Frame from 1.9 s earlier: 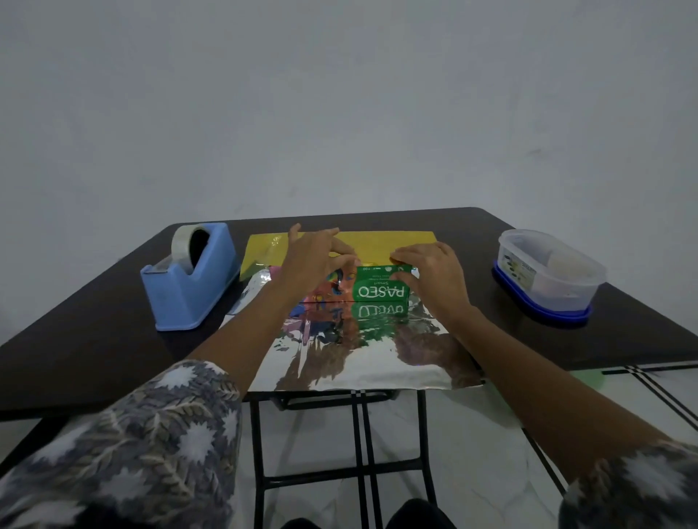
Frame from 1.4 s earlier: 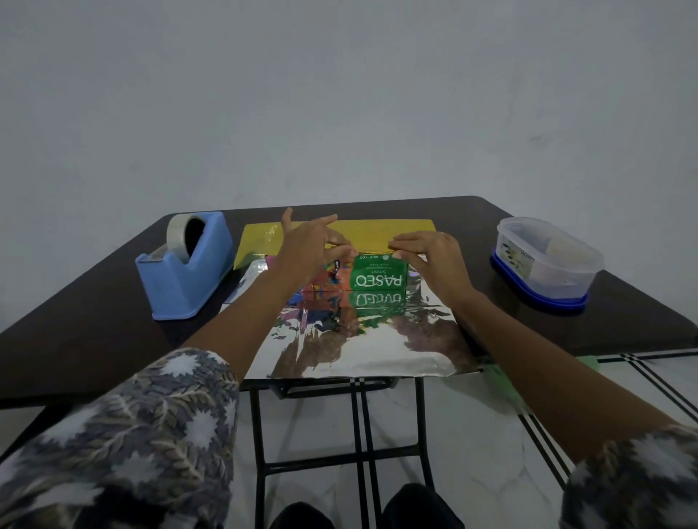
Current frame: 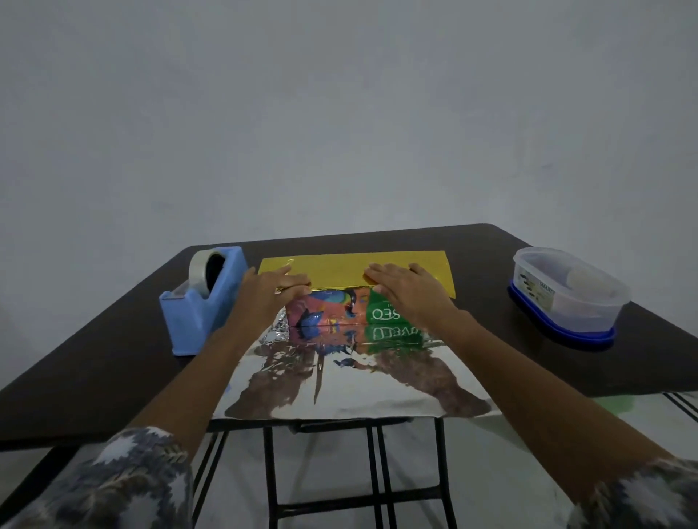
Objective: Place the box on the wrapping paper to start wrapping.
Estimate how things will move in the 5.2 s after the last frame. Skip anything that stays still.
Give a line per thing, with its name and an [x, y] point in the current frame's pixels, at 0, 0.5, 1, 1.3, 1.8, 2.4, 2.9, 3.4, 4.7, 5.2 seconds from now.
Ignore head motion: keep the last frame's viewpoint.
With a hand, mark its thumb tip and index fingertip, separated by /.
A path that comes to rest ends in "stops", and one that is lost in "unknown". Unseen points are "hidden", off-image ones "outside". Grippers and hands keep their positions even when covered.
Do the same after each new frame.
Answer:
left hand: [311, 284]/[313, 277] [309, 288]/[313, 284] [235, 246]/[231, 240] [197, 284]/[182, 296] [193, 286]/[189, 292] [184, 275]/[183, 279] [164, 268]/[157, 273] [170, 276]/[168, 283] [259, 277]/[266, 296] [305, 284]/[316, 299]
right hand: [376, 285]/[364, 265] [331, 276]/[328, 245] [324, 287]/[314, 266] [326, 289]/[311, 266] [319, 285]/[311, 268] stops

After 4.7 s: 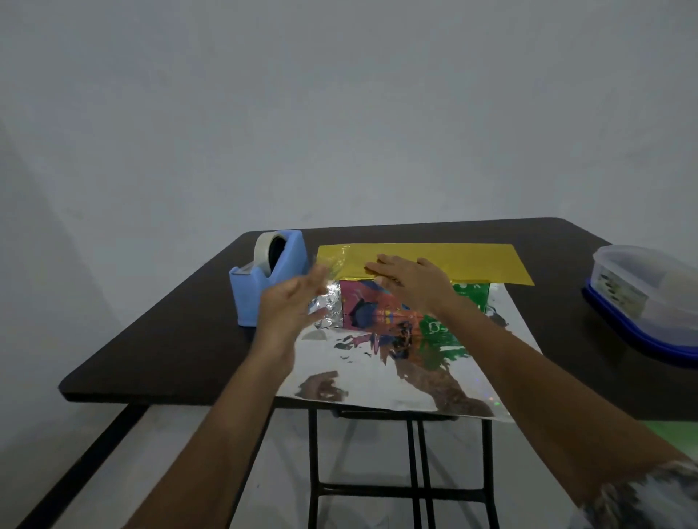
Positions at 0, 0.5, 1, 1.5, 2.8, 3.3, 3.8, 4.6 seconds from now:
left hand: [322, 263]/[327, 283] [363, 273]/[373, 289] [362, 284]/[368, 291] [366, 289]/[368, 298] [258, 263]/[247, 274] [257, 265]/[247, 269] [240, 268]/[237, 270] [238, 296]/[239, 307]
right hand: [375, 275]/[366, 260] [375, 275]/[366, 258] [376, 274]/[367, 257] [377, 272]/[374, 246] [337, 258]/[338, 233] [244, 287]/[263, 273] [245, 285]/[264, 272] [271, 276]/[272, 247]

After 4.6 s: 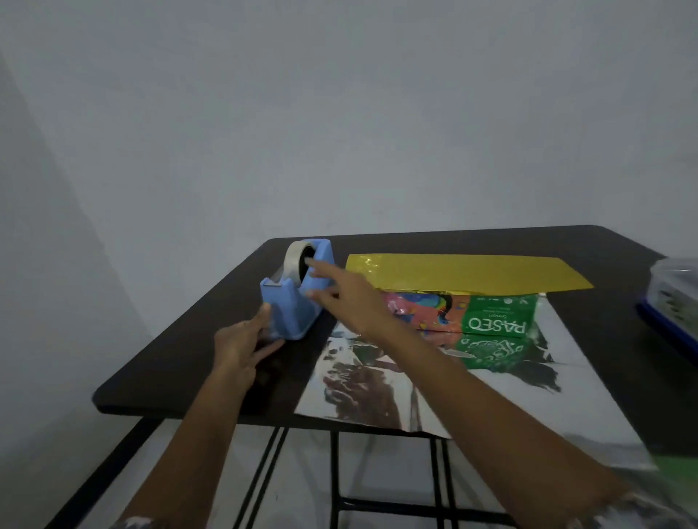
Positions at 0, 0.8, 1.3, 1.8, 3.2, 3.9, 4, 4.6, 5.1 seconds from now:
left hand: [271, 307]/[270, 318] [491, 291]/[492, 298] [488, 297]/[493, 303] [484, 301]/[479, 312] [287, 273]/[275, 285] [275, 272]/[274, 275] [275, 280]/[275, 283] [280, 291]/[277, 300] [278, 298]/[258, 312]
right hand: [306, 288]/[306, 258] [502, 281]/[486, 271] [505, 281]/[487, 271] [504, 281]/[485, 270] [288, 302]/[301, 284] [281, 288]/[292, 285] [281, 292]/[296, 281] [290, 310]/[297, 281] [454, 247]/[445, 224]

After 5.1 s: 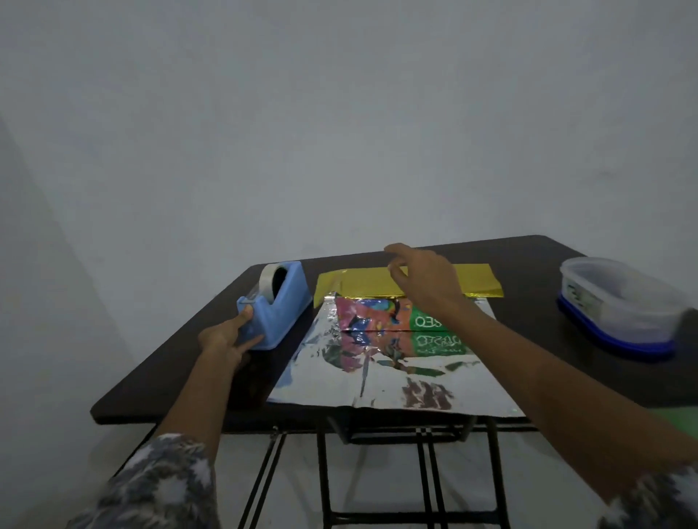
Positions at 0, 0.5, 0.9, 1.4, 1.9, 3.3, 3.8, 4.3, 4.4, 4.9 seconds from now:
gold and silver foil wrapping paper: [404, 336] [408, 336] [404, 336] [402, 337] [402, 336] [401, 338] [401, 339] [403, 338] [400, 332] [402, 309]
left hand: [253, 313]/[237, 328] [336, 290]/[338, 291] [400, 295]/[393, 287] [399, 296]/[381, 296] [400, 295]/[386, 302] [398, 297]/[388, 305] [393, 321]/[393, 325] [409, 371]/[408, 368] [406, 348]/[404, 354] [345, 315]/[349, 306]
right hand: [392, 259]/[386, 242] [397, 271]/[393, 268] [404, 275]/[400, 279] [403, 279]/[399, 284] [403, 276]/[399, 286] [402, 278]/[402, 284] [406, 283]/[402, 285] [382, 324]/[397, 325] [398, 368]/[410, 344] [443, 295]/[441, 292]

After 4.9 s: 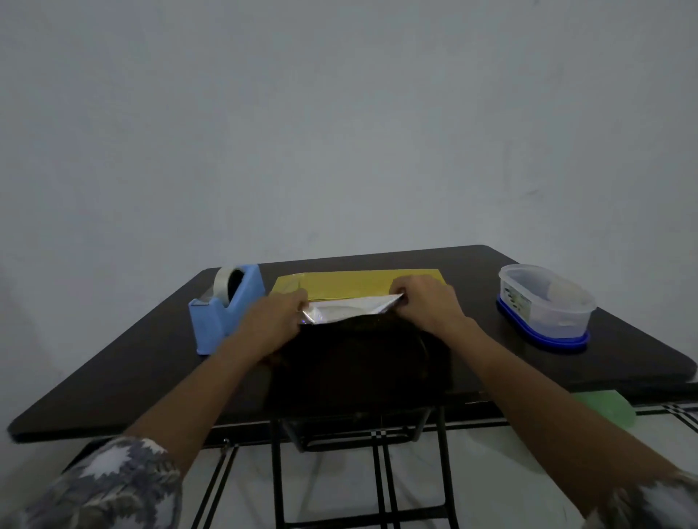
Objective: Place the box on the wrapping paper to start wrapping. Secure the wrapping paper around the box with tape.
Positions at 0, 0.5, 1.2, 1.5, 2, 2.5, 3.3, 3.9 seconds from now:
gold and silver foil wrapping paper: [356, 309] [352, 287] [351, 296] [352, 300] [357, 304] [338, 302] [343, 294] [350, 292]
left hand: [300, 316]/[305, 307] [278, 259]/[281, 255] [290, 267]/[288, 266] [291, 270]/[286, 272] [341, 272]/[337, 269] [325, 278]/[310, 283] [347, 281]/[341, 276] [349, 295]/[339, 287]
right hand: [395, 296]/[393, 293] [427, 259]/[429, 266] [420, 275]/[423, 278] [418, 278]/[426, 283] [417, 274]/[435, 283] [409, 252]/[415, 249] [389, 293]/[377, 281] [367, 296]/[365, 257]

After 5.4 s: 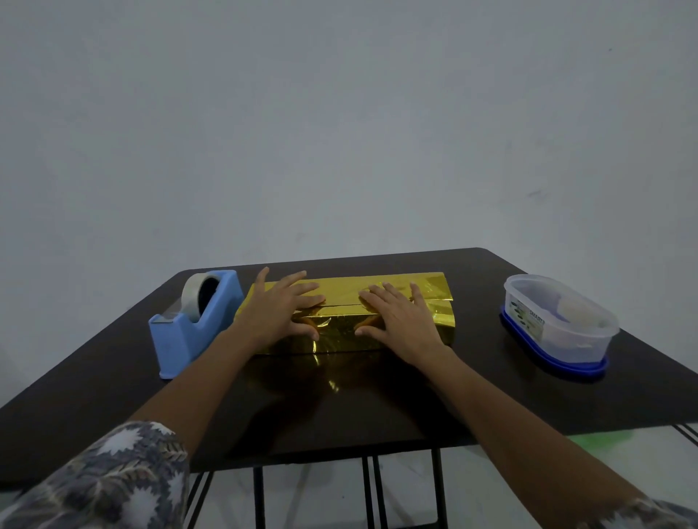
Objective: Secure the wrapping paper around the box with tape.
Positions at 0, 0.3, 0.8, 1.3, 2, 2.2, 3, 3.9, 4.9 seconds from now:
left hand: [322, 330]/[326, 289] [320, 329]/[324, 292] [326, 324]/[332, 292] [327, 323]/[331, 292] [185, 308]/[166, 317] [184, 304]/[171, 310] [267, 317]/[285, 308] [191, 304]/[175, 321] [188, 303]/[182, 309]
right hand: [354, 325]/[359, 284] [356, 316]/[363, 281] [349, 323]/[357, 280] [330, 319]/[331, 288] [325, 317]/[328, 287] stops

